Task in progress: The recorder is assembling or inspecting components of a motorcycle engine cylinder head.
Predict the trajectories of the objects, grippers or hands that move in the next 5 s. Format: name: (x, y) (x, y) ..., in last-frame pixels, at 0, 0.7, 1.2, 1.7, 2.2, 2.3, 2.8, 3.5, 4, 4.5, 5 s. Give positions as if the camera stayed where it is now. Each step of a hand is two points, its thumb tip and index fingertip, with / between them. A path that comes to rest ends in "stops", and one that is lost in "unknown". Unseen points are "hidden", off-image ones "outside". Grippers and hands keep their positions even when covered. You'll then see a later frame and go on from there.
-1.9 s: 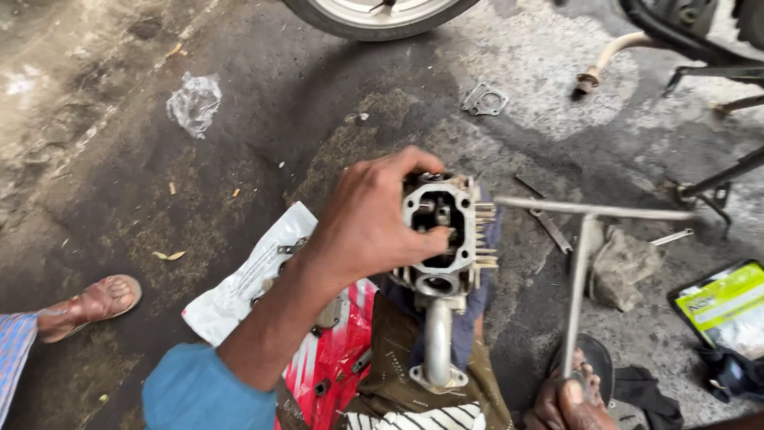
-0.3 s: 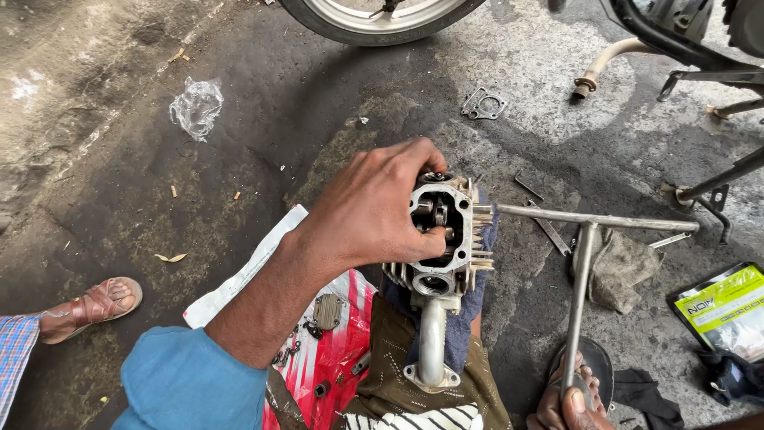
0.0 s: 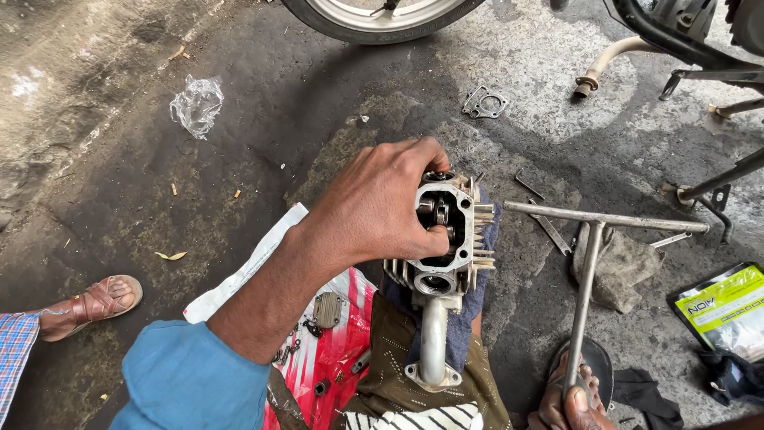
metal cylinder head with intake pipe: (442, 236) (446, 241) (451, 249) (458, 251) (458, 247) (457, 250) (454, 248) (455, 240) (454, 235) (447, 238) (442, 235)
T-handle socket wrench: hidden hidden (544, 204) (546, 203) (546, 199) (545, 203) (541, 199) (578, 236) (530, 160) (496, 157) (528, 182)
left hand: (437, 228)/(434, 172) (444, 238)/(450, 176) (450, 250)/(455, 195) (450, 237)/(463, 186) (452, 239)/(468, 183) (453, 243)/(466, 185) (450, 235)/(443, 195) (448, 233)/(459, 181) (453, 233)/(462, 173) (440, 235)/(448, 175) (440, 232)/(441, 176)

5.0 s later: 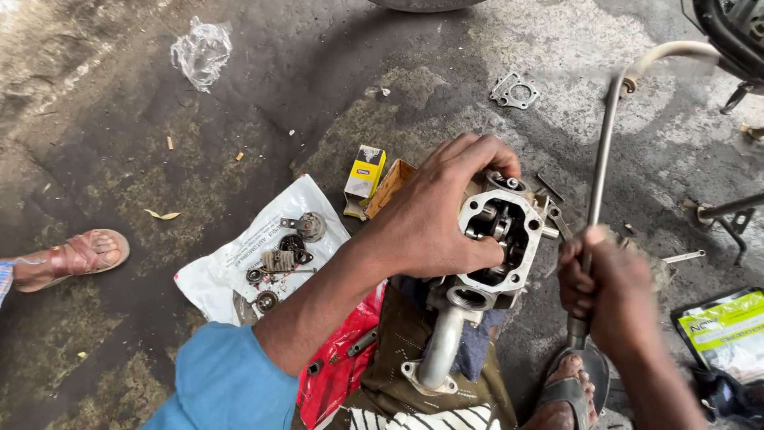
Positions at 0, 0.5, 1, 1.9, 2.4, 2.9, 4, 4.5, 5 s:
metal cylinder head with intake pipe: (494, 244) (485, 240) (456, 237) (447, 234) (460, 233) (491, 244) (497, 245) (501, 236) (500, 215)
T-handle socket wrench: (597, 197) hidden hidden (544, 194) stops
left hand: (491, 240)/(503, 178) (495, 176)/(492, 174) (444, 210)/(466, 163) (418, 235)/(394, 175) (397, 257)/(397, 225) (416, 269)/(417, 217) (421, 272)/(429, 219) (423, 258)/(429, 212) (441, 219)/(438, 204)
right hand: (581, 238)/(566, 262) (545, 267)/(538, 291) (682, 240)/(655, 229) (560, 255)/(559, 239) (477, 278)/(481, 241) (521, 283)/(509, 245) (538, 285)/(508, 249) (536, 274)/(510, 239) (556, 237)/(520, 212)

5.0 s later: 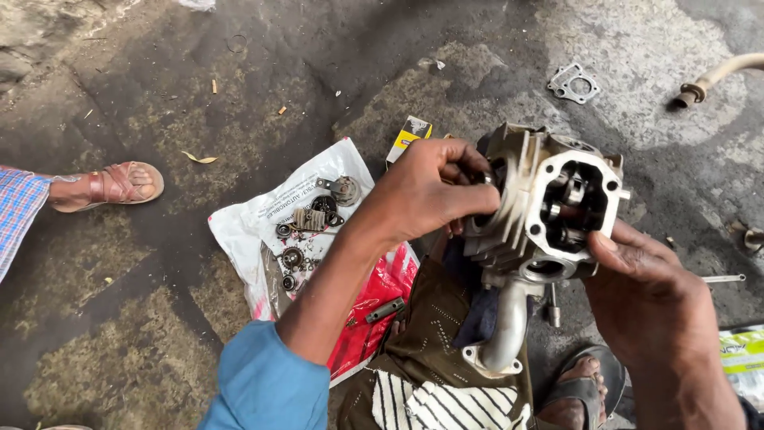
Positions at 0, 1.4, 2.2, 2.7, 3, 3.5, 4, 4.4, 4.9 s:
metal cylinder head with intake pipe: (553, 208) (537, 216) (567, 216) (567, 219) (566, 218) (560, 223) (558, 223) (560, 216) (561, 225)
left hand: (492, 201)/(487, 186) (329, 265)/(319, 251) (587, 208)/(623, 161) (590, 215)/(623, 169) (589, 215)/(629, 175) (581, 223)/(622, 169) (573, 215)/(617, 167) (580, 213)/(608, 160) (599, 216)/(616, 169)
right hand: (609, 239)/(571, 209) (567, 249)/(548, 232) (573, 236)/(558, 228) (583, 236)/(561, 227) (584, 240)/(560, 229) (579, 247)/(558, 234) (579, 249)/(553, 238) (570, 249)/(549, 235) (624, 204)/(579, 220)

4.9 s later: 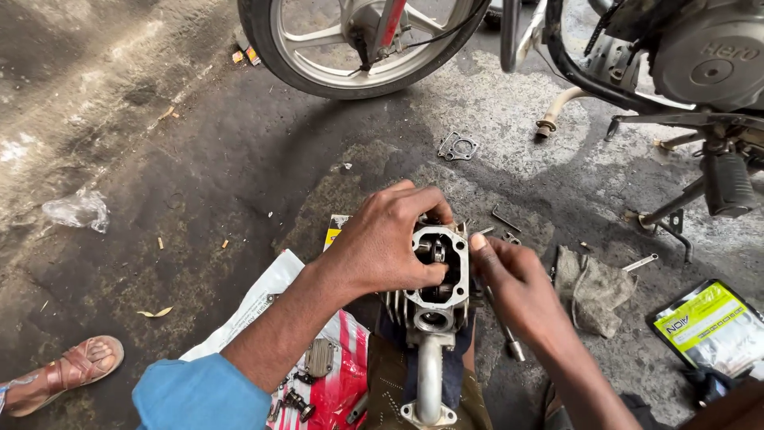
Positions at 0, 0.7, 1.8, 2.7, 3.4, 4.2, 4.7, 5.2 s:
metal cylinder head with intake pipe: (433, 275) (437, 277) (435, 277) (421, 275) (457, 298) (462, 301) (467, 296) (445, 298)
left hand: (442, 261)/(439, 222) (436, 263)/(434, 223) (442, 272)/(429, 228) (414, 246)/(423, 216) (440, 256)/(461, 228) (450, 267)/(473, 226) (454, 255)/(473, 225) (466, 248)/(471, 233)
right hand: (476, 240)/(460, 262) (473, 238)/(462, 260) (467, 233)/(457, 253) (464, 290)/(476, 265) (467, 313)/(472, 284) (480, 292)/(494, 268) (481, 274)/(507, 254) (464, 255)/(473, 241)

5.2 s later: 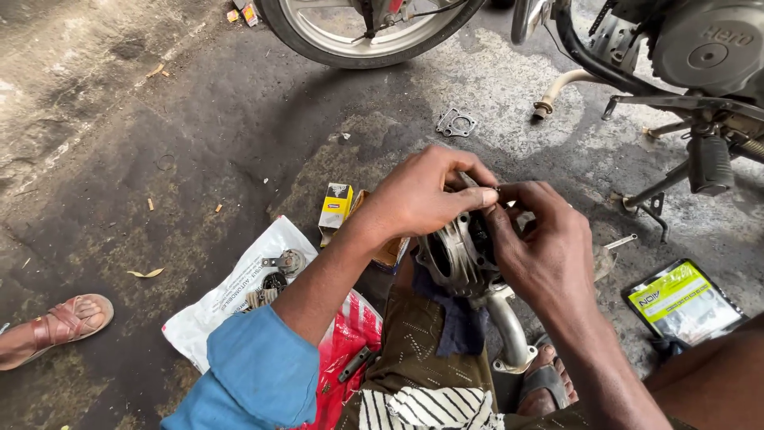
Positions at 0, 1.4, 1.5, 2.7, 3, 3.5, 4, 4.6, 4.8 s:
left hand: (494, 197)/(497, 186) (467, 202)/(463, 187) (463, 202)/(465, 187) (459, 206)/(462, 188) (461, 210)/(464, 192) (465, 210)/(467, 191) (465, 211)/(472, 192) stops
right hand: (492, 204)/(499, 193) (489, 235)/(504, 218) (490, 235)/(505, 219) (486, 227)/(496, 214) (486, 228)/(498, 216) (488, 228)/(499, 219) (489, 231)/(510, 226) (487, 235)/(510, 235) (487, 235)/(510, 242)

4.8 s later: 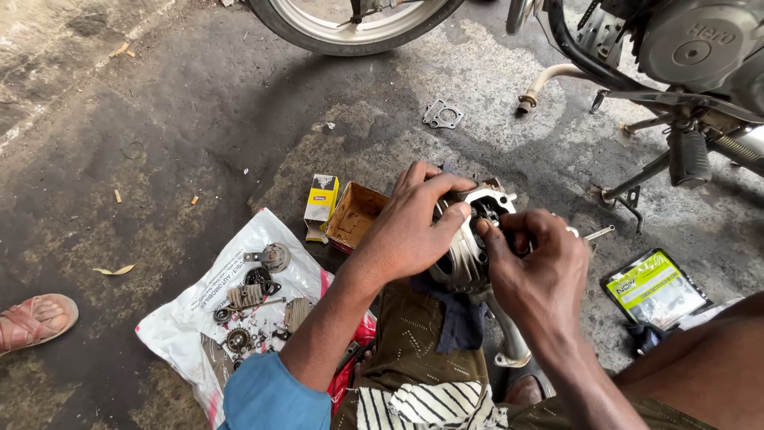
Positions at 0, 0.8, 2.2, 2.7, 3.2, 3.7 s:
metal cylinder head with intake pipe: (474, 239) (475, 237) (385, 245) (386, 249) (393, 248) (394, 249)
T-handle socket wrench: hidden hidden (475, 218) (475, 218) (475, 218) (469, 247)
left hand: (464, 210)/(467, 186) (462, 213)/(463, 180) (388, 252)/(367, 194) (383, 252)/(365, 193) (399, 253)/(372, 196) (393, 252)/(373, 198)
right hand: (484, 229)/(506, 236) (479, 234)/(497, 221) (426, 307)/(407, 243) (425, 307)/(404, 240) (500, 214)/(497, 209) (481, 301)/(494, 287)

